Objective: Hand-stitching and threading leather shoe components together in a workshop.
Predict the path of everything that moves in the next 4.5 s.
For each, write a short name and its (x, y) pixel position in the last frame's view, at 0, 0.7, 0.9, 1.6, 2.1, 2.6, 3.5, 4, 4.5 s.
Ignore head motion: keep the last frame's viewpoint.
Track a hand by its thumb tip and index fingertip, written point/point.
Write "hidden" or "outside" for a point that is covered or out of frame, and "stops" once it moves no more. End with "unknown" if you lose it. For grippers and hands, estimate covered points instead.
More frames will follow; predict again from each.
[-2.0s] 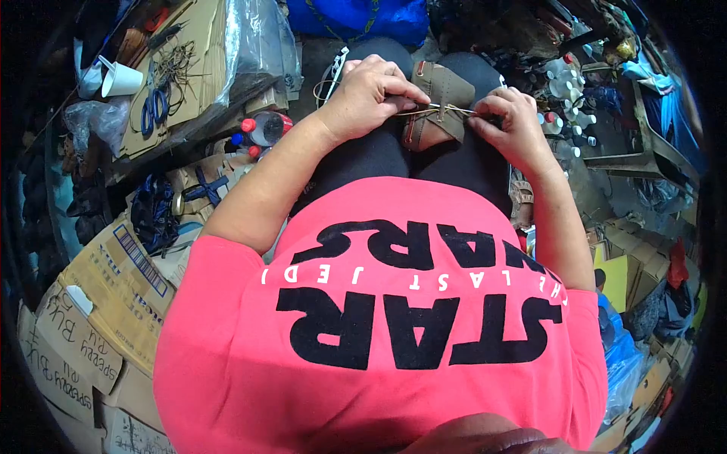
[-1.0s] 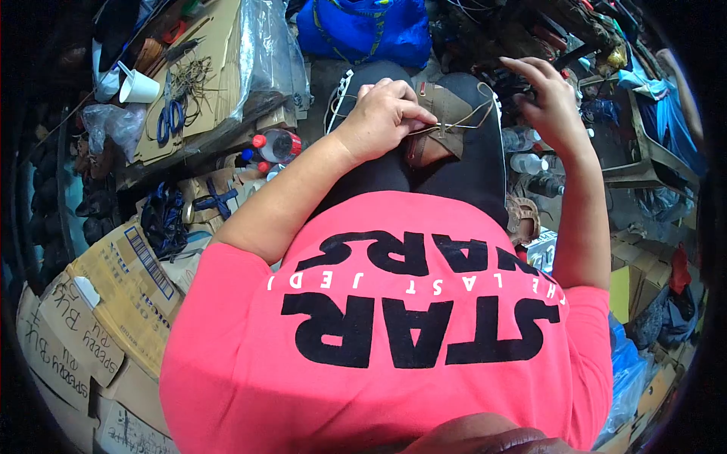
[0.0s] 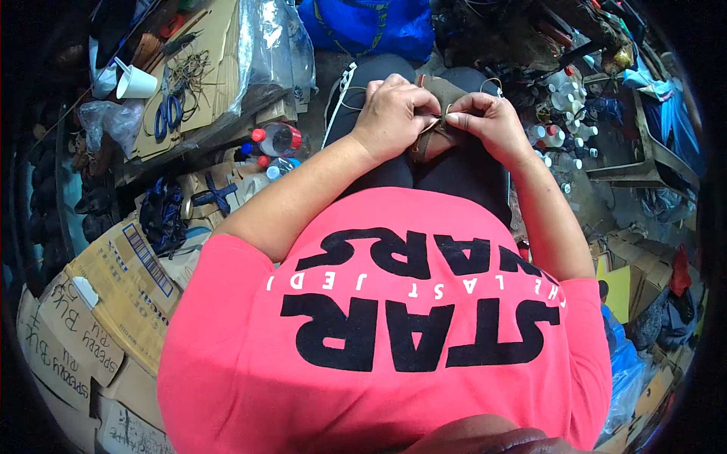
left hand: (428, 119)/(432, 112) (402, 131)/(411, 133) (306, 117)/(320, 113) (205, 76)/(205, 73) (438, 118)/(451, 85) stops
right hand: (449, 119)/(451, 116) (470, 138)/(468, 140) (525, 145)/(523, 143) (608, 144)/(602, 143) (478, 114)/(478, 97) (491, 118)/(483, 106) (483, 127)/(475, 122) (472, 128)/(467, 121) (483, 128)/(468, 120)

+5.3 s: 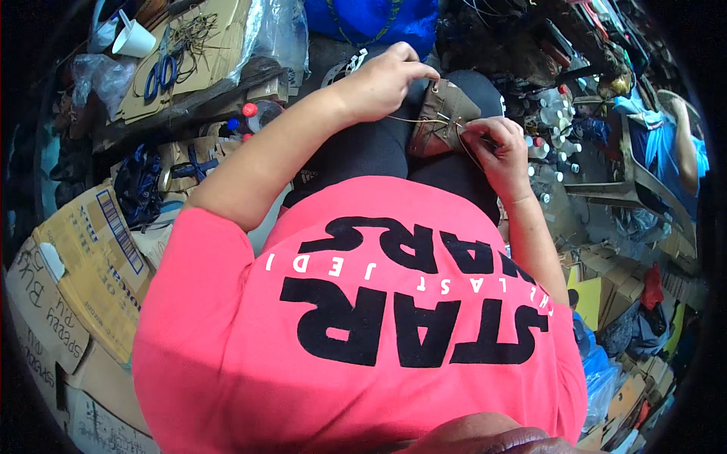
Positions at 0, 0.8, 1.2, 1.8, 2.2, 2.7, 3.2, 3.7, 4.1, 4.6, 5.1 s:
left hand: (410, 84)/(436, 79) (429, 114)/(436, 114) (411, 109)/(427, 106) (414, 99)/(428, 100) (418, 106)/(427, 106) (412, 104)/(427, 105) (423, 115)/(427, 105) (429, 114)/(426, 107) (418, 110)/(420, 112) (299, 70)/(306, 68) (249, 17)/(248, 27)
right hand: (470, 137)/(472, 126) (474, 133)/(459, 118) (464, 132)/(456, 116) (463, 124)/(454, 112) (458, 124)/(452, 112) (463, 126)/(452, 114) (452, 127)/(450, 115) (449, 122)/(451, 120) (458, 124)/(457, 119) (519, 149)/(520, 151) (585, 130)/(578, 122)

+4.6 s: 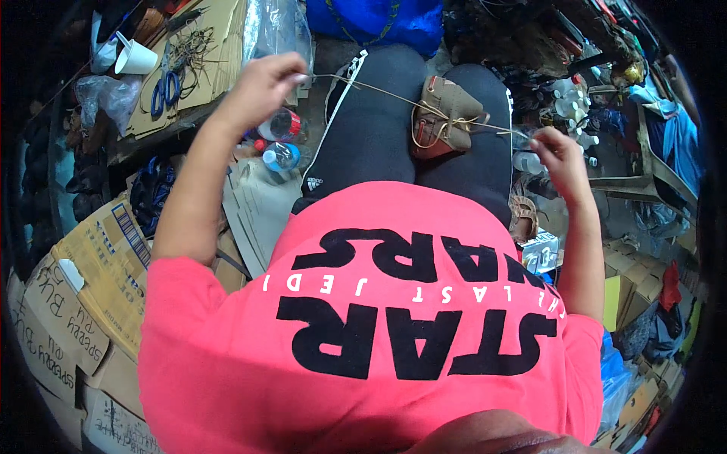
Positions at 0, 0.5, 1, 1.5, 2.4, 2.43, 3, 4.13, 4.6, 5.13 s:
left hand: (298, 78)/(306, 76) (238, 32)/(239, 42) (429, 93)/(453, 68) (440, 104)/(457, 81) (443, 104)/(457, 81) (444, 104)/(457, 81) (445, 104)/(456, 80) (429, 111)/(437, 108) (426, 106)/(440, 101) (426, 106)/(442, 103)
right hand: (532, 146)/(533, 147) (599, 123)/(592, 114) (486, 113)/(485, 86) (490, 142)/(486, 135) (482, 120)/(475, 110) (481, 121)/(474, 111) (471, 120)/(471, 110) (480, 124)/(465, 111) (477, 127)/(468, 112) (504, 97)/(509, 91)

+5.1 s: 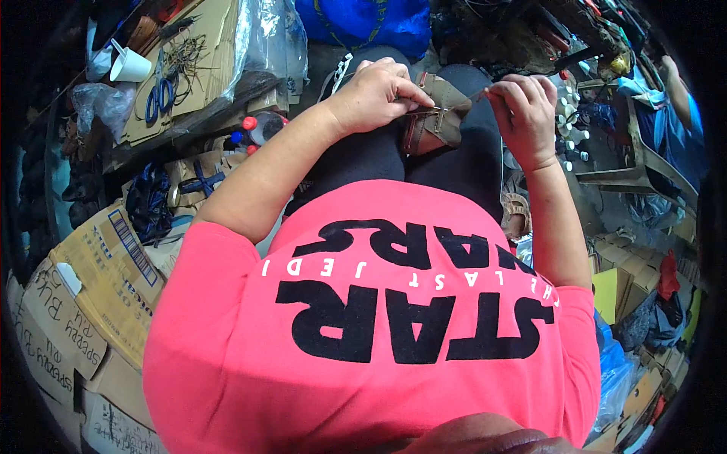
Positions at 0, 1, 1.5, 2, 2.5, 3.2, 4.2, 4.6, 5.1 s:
brown leather shoe: (435, 115) (432, 115) (428, 114) (427, 120) (428, 121) (432, 119) (435, 133) (433, 132) (430, 131)
tan stitching thread with needles: (441, 110) (439, 112) (433, 109) (431, 121) (426, 115) (435, 109) (436, 127) stops
left hand: (414, 106)/(429, 103) (421, 110)/(425, 102) (421, 102)/(418, 96) (399, 113)/(405, 115) (418, 66)/(423, 72) (416, 97)/(439, 72) (431, 118)/(442, 94) (432, 117)/(442, 93) (423, 103)/(440, 85)
right hand: (490, 94)/(495, 88) (455, 120)/(454, 110) (453, 107)/(457, 108) (470, 122)/(466, 123) (518, 61)/(497, 59) (470, 106)/(461, 85) (468, 140)/(465, 132) (465, 134)/(458, 123) (457, 140)/(455, 130)

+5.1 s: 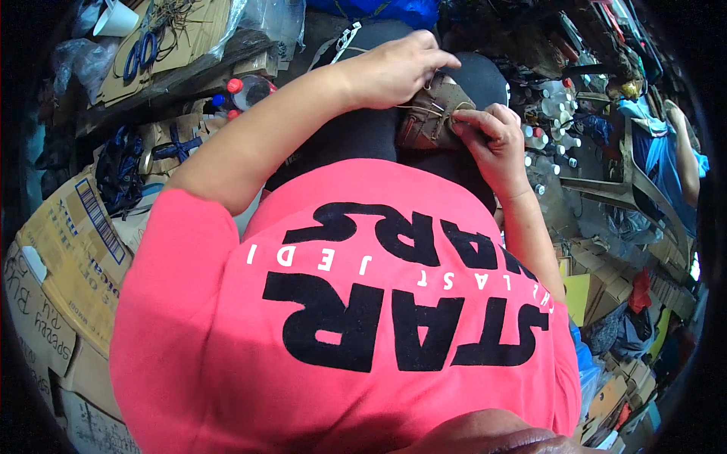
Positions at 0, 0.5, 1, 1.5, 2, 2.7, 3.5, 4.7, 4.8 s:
left hand: (430, 86)/(451, 70) (416, 100)/(421, 96) (413, 105)/(423, 102) (424, 107)/(427, 97) (418, 102)/(422, 97) (372, 10)/(385, 22) (430, 85)/(447, 64) (437, 88)/(449, 69) (429, 75)/(451, 62)
right hand: (459, 128)/(460, 119) (473, 126)/(457, 111) (466, 126)/(457, 110) (447, 113)/(449, 103) (462, 116)/(459, 109) (533, 81)/(518, 78) (479, 132)/(477, 123) (456, 116)/(457, 103) (459, 119)/(456, 105)

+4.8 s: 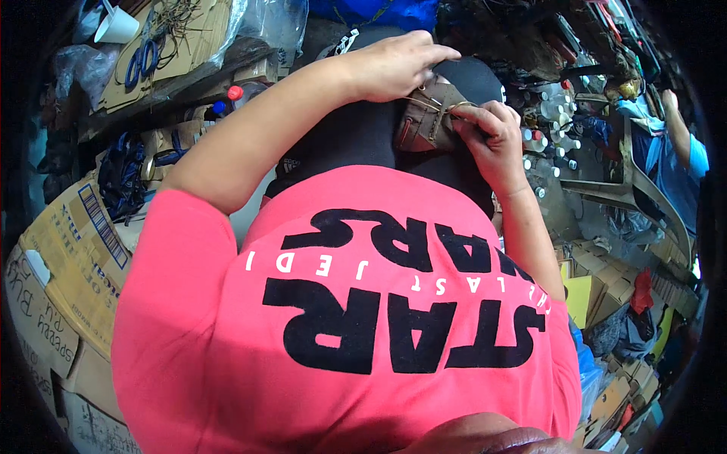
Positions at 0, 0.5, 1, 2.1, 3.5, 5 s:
left hand: (427, 81)/(449, 68) (415, 94)/(422, 91) (406, 95)/(425, 95) (415, 91)/(422, 86) (341, 9)/(354, 23) (429, 107)/(442, 90)
right hand: (457, 125)/(454, 110) (475, 124)/(456, 106) (467, 124)/(453, 108) (462, 115)/(463, 109) (485, 126)/(486, 125) (471, 138)/(469, 129)

